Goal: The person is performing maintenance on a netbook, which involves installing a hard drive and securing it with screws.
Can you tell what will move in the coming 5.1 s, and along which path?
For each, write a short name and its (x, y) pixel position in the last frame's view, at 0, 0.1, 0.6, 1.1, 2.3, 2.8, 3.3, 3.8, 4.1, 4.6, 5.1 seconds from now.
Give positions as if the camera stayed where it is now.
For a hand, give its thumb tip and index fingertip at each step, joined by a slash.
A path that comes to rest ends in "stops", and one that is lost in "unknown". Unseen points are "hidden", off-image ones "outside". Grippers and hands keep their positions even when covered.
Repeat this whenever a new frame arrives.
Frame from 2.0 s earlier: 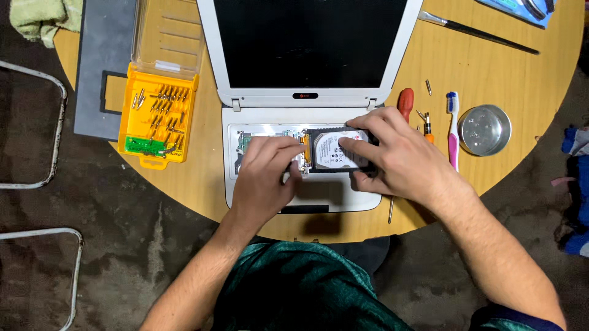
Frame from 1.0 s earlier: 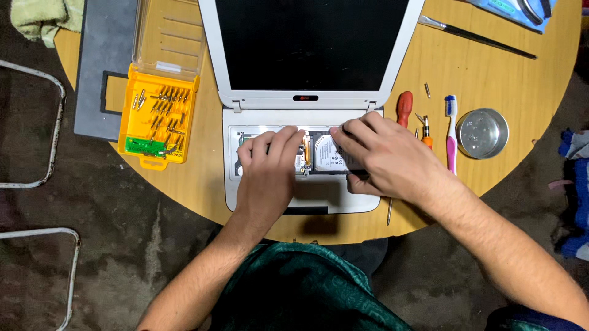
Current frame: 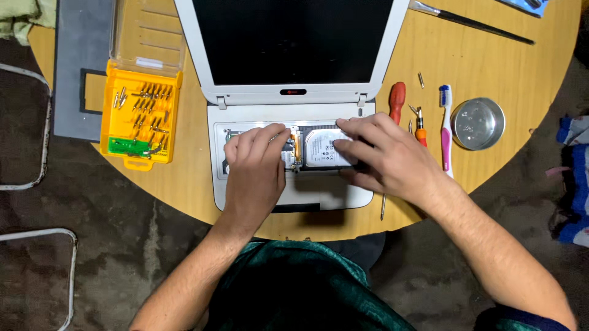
left hand: (276, 157)/(288, 132) (274, 155)/(287, 134) (238, 149)/(227, 116) (230, 146)/(220, 112) (242, 147)/(228, 118) (232, 145)/(218, 114) stops
right hand: (347, 167)/(337, 145) (345, 168)/(345, 140) (350, 172)/(367, 158) (352, 174)/(367, 158) (352, 171)/(360, 157) (340, 177)/(340, 136) (341, 169)/(353, 151) (350, 174)/(353, 151) (355, 171)/(356, 151) (354, 171)/(362, 155) (353, 168)/(365, 155)

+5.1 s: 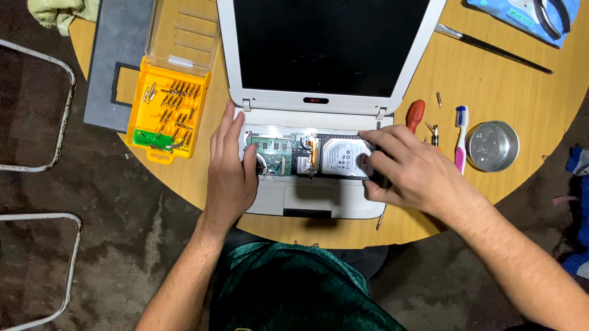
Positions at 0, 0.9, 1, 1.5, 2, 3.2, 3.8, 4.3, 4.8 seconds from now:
right hand: (368, 177)/(381, 166) (372, 167)/(402, 152) (363, 164)/(390, 158) (390, 152)/(387, 172) (376, 152)/(387, 143) (351, 152)/(386, 134) (335, 180)/(332, 150) (337, 177)/(334, 154) (332, 175)/(326, 164)

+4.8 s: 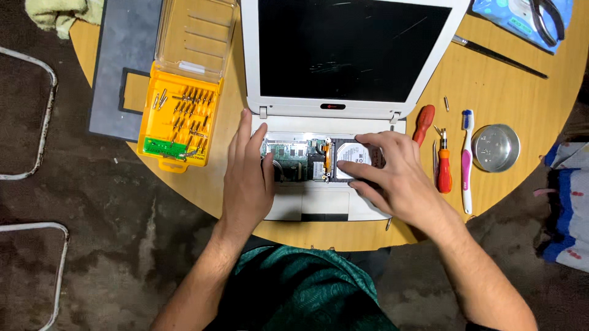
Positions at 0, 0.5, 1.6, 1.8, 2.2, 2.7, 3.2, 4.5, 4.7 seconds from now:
left hand: (268, 153)/(265, 125) (267, 153)/(264, 123) (275, 151)/(272, 122) (326, 187)/(329, 170) (333, 186)/(330, 180) (339, 188)/(330, 178) (334, 182)/(327, 180) (335, 184)/(326, 195) (340, 196)/(342, 182)
right hand: (352, 180)/(344, 169) (332, 182)/(344, 164) (353, 182)/(356, 172) (366, 184)/(367, 175) (384, 183)/(395, 180) (378, 183)/(396, 183) (368, 182)/(397, 183) (390, 183)/(389, 185) (392, 198)/(392, 188)

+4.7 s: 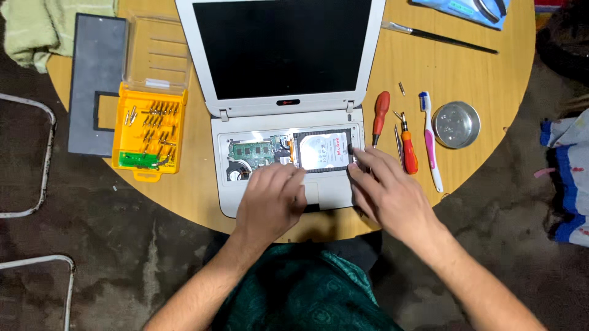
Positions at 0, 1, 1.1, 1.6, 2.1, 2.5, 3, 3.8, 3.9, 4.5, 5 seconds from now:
left hand: (304, 187)/(304, 173) (310, 187)/(310, 169) (307, 186)/(305, 169) (328, 196)/(333, 177) (330, 186)/(330, 176) (326, 193)/(336, 175) (325, 170)/(317, 140) (252, 173)/(257, 153) (256, 173)/(262, 153) (265, 155)/(271, 144) (313, 175)/(331, 165)
right hand: (352, 181)/(351, 172) (332, 210)/(347, 171) (339, 207)/(359, 170) (336, 208)/(355, 167) (340, 206)/(351, 168) (327, 214)/(344, 163) (317, 212)/(324, 140) (292, 223)/(300, 164) (294, 218)/(299, 162) (286, 207)/(292, 148) (355, 157)/(372, 140)

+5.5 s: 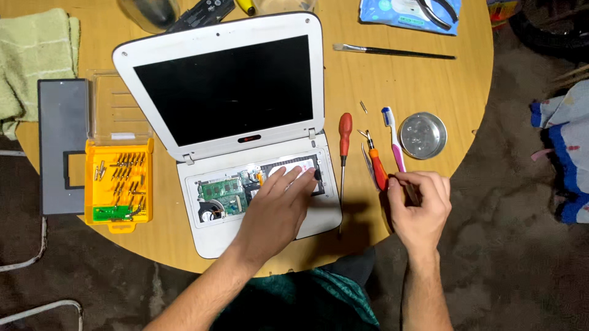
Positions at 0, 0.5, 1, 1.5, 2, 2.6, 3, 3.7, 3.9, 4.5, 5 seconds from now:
long red-handled screwdriver: (343, 164) (343, 164) (343, 164) (343, 164) (343, 164) (343, 164) (368, 157) (498, 235) (504, 224) (504, 221) (520, 219)
left hand: (309, 201)/(316, 186) (312, 206)/(320, 187) (308, 209)/(315, 198) (308, 207)/(313, 197) (314, 199)/(316, 190) (360, 167)/(343, 156) (370, 156)/(366, 161) (420, 134)/(418, 130) (416, 125)/(417, 117) (418, 133)/(423, 126) (415, 142)/(420, 143)
right hand: (393, 178)/(397, 176) (385, 187)/(390, 192) (385, 192)/(391, 196) (387, 192)/(394, 188) (385, 196)/(402, 182) (406, 174)/(412, 163) (417, 207)/(420, 208) (445, 221)/(424, 218) (454, 215)/(435, 214) (455, 208)/(438, 206) (471, 204)/(454, 198)

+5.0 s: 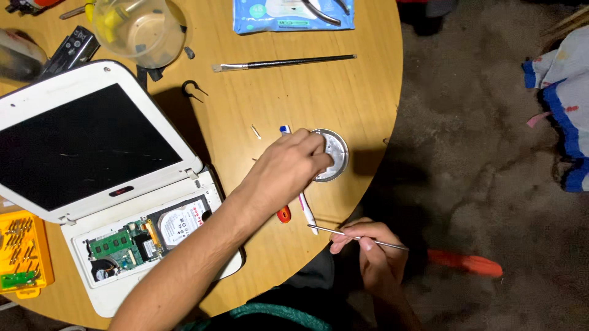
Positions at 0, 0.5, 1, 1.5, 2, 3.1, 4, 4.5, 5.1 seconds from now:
long red-handled screwdriver: (416, 252) (426, 257) (393, 256) (335, 286) (435, 290) (443, 252) (445, 258) (438, 253) (393, 261)
left hand: (314, 164)/(318, 166) (317, 161)/(325, 161) (255, 262)/(251, 260) (185, 300)/(188, 285) (311, 157)/(302, 156) (314, 144)/(314, 147) (312, 143)/(312, 148) (314, 142)/(310, 143) (255, 271)/(252, 246)
right hand: (362, 239)/(346, 233) (372, 246)/(356, 237) (337, 265)/(312, 257) (257, 316)/(256, 285) (380, 275)/(364, 267) (397, 242)/(372, 237) (395, 244)/(364, 244) (384, 240)/(365, 237) (338, 265)/(323, 267)

